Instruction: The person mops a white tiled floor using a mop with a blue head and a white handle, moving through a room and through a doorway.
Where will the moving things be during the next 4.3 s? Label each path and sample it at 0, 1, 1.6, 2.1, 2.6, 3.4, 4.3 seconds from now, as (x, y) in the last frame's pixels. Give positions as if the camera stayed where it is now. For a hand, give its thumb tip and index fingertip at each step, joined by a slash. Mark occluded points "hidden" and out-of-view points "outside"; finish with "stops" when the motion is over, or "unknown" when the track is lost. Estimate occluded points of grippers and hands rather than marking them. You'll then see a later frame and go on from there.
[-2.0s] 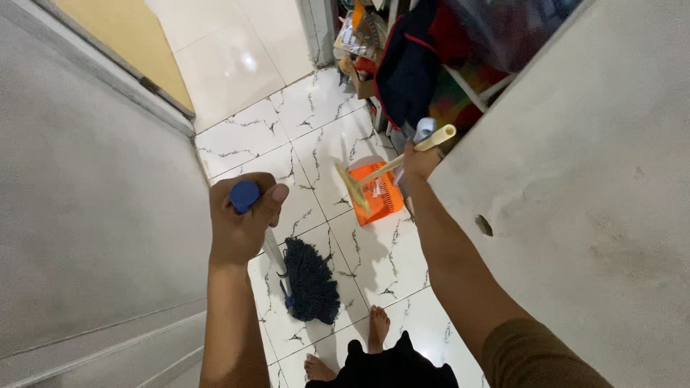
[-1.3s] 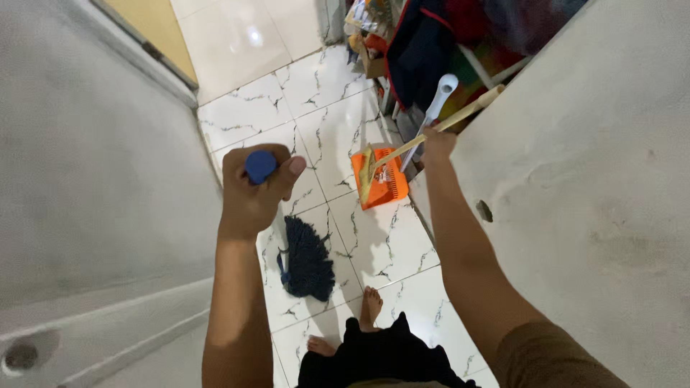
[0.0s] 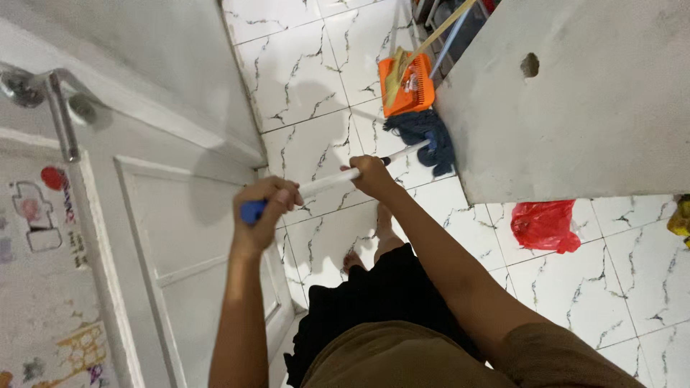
mop with blue head and white handle: (379, 163) (294, 229) (382, 200) (352, 207) (287, 246) (392, 227) (303, 269)
left hand: (288, 191)/(289, 206) (334, 226)/(308, 242) (308, 247)/(306, 262) (236, 248)/(255, 266) (306, 288)/(294, 304) (345, 312)/(338, 327) (312, 342)/(296, 355)
right hand: (340, 171)/(353, 175) (252, 224)/(250, 223) (339, 201)/(341, 201) (307, 214)/(308, 211) (245, 260)/(243, 259) (353, 226)/(363, 231) (258, 274)/(260, 270)

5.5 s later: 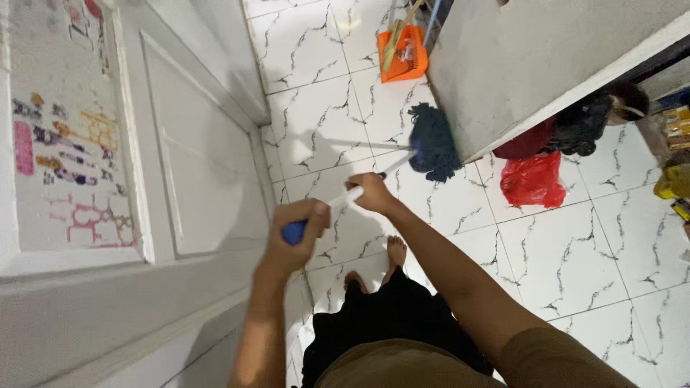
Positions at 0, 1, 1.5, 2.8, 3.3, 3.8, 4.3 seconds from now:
mop with blue head and white handle: (383, 176) (326, 223) (404, 191) (321, 233) (431, 208) (383, 222) (349, 244)
left hand: (326, 207)/(329, 221) (318, 233)/(300, 253) (331, 216)/(337, 230) (319, 258)/(298, 272) (371, 251)/(365, 265) (278, 243)/(284, 268) (251, 273)/(229, 305)
right hand: (351, 191)/(350, 189) (309, 221)/(303, 213) (366, 201)/(364, 198) (297, 229)/(296, 223) (388, 211)/(390, 212) (334, 227)/(331, 221) (285, 241)/(283, 238)

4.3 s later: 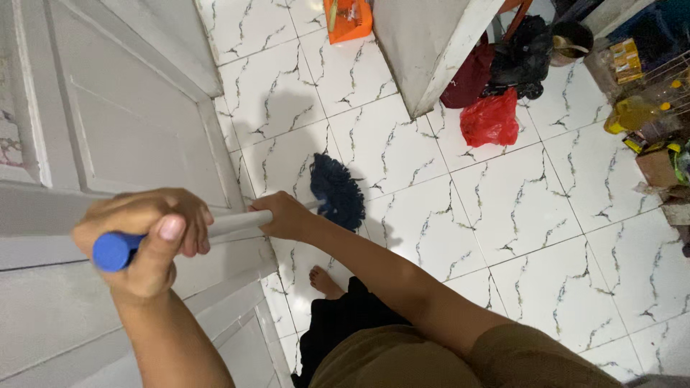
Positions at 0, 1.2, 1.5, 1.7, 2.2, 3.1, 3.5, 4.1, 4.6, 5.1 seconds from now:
mop with blue head and white handle: (310, 206) (363, 184) (372, 183) (399, 169) (399, 179) (408, 178) (405, 175) (346, 182) (272, 213) (270, 225)
left hand: (170, 212)/(164, 257) (229, 177)/(241, 216) (270, 184)/(277, 209) (329, 201)/(335, 215) (319, 193)/(325, 214) (336, 200)/(339, 224) (348, 204)/(344, 228) (233, 198)/(247, 225) (255, 207)/(243, 229) (205, 244)/(197, 271)
right hand: (254, 220)/(252, 217) (309, 190)/(316, 197) (329, 191)/(328, 193) (367, 188)/(360, 179) (358, 190)/(357, 187) (366, 192)/(368, 190) (365, 185)/(371, 189) (308, 196)/(310, 194) (218, 224)/(217, 224) (266, 226)/(260, 219)

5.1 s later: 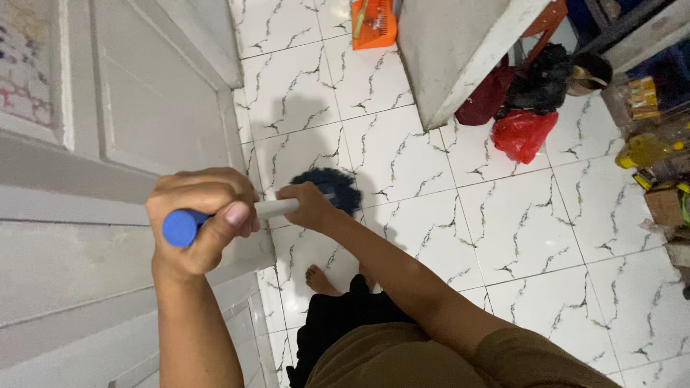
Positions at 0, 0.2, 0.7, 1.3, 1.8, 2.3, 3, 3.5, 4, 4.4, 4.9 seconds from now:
mop with blue head and white handle: (293, 205) (372, 189) (425, 170) (304, 187) (272, 199) (383, 177) (368, 168) (339, 143) (394, 170) (402, 171) (294, 207)
left hand: (246, 203)/(231, 231) (278, 199)/(279, 220) (362, 208)/(367, 216) (211, 183)/(204, 224) (256, 204)/(243, 222) (300, 194)/(295, 219) (287, 189)/(293, 207) (331, 193)/(317, 209) (323, 187)/(329, 205) (329, 201)/(337, 212) (212, 198)/(213, 220)
right hand: (283, 209)/(278, 201) (331, 198)/(327, 195) (398, 192)/(393, 184) (261, 202)/(263, 198) (252, 207)/(254, 204) (347, 186)/(345, 184) (328, 174)/(337, 182) (316, 166)/(325, 170) (360, 187)/(358, 186) (372, 193)/(367, 179) (248, 223)/(248, 218)

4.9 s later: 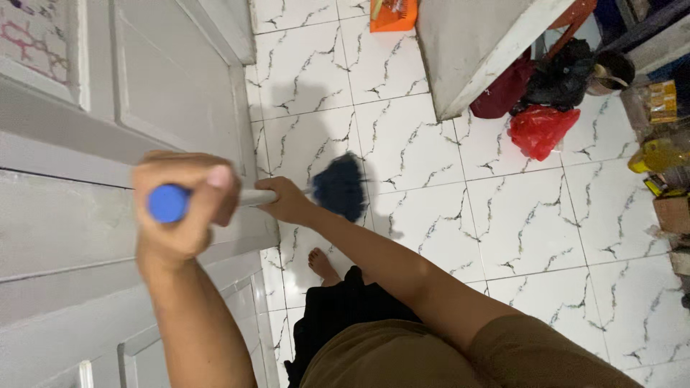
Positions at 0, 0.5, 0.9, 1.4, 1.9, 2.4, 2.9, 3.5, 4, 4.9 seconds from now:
mop with blue head and white handle: (305, 192) (284, 203) (419, 202) (431, 208) (298, 239) (309, 261) (427, 226) (325, 244) (287, 268) (436, 241)
left hand: (227, 174)/(226, 198) (251, 196)/(236, 218) (344, 216)/(332, 234) (356, 251)/(351, 261) (273, 235)/(248, 281) (287, 305)/(271, 322) (366, 268)/(369, 278) (205, 284)/(200, 327) (272, 304)/(263, 315) (365, 275)/(369, 277)
right hand: (254, 205)/(255, 201) (273, 206)/(268, 200) (374, 202)/(369, 196) (390, 218)/(388, 213) (279, 232)/(271, 218) (296, 247)/(293, 242) (392, 230)/(395, 229) (286, 242)/(282, 240) (265, 257)/(269, 254) (398, 244)/(397, 239)

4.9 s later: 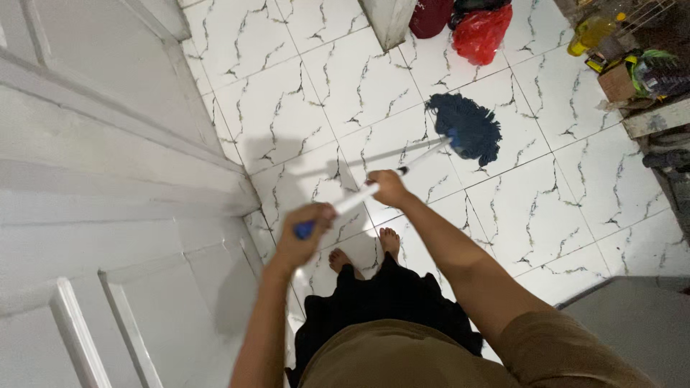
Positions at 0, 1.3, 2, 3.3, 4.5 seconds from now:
mop with blue head and white handle: (402, 171) (312, 215) (365, 181) (366, 230) (411, 176)
left hand: (330, 212)/(336, 214) (259, 258)/(234, 280) (277, 228)/(278, 250) (268, 292)/(252, 314) (391, 249)/(410, 239)
right hand: (371, 190)/(369, 186) (302, 214)/(307, 215) (333, 196)/(331, 194) (319, 224)/(317, 224) (382, 184)/(392, 192)

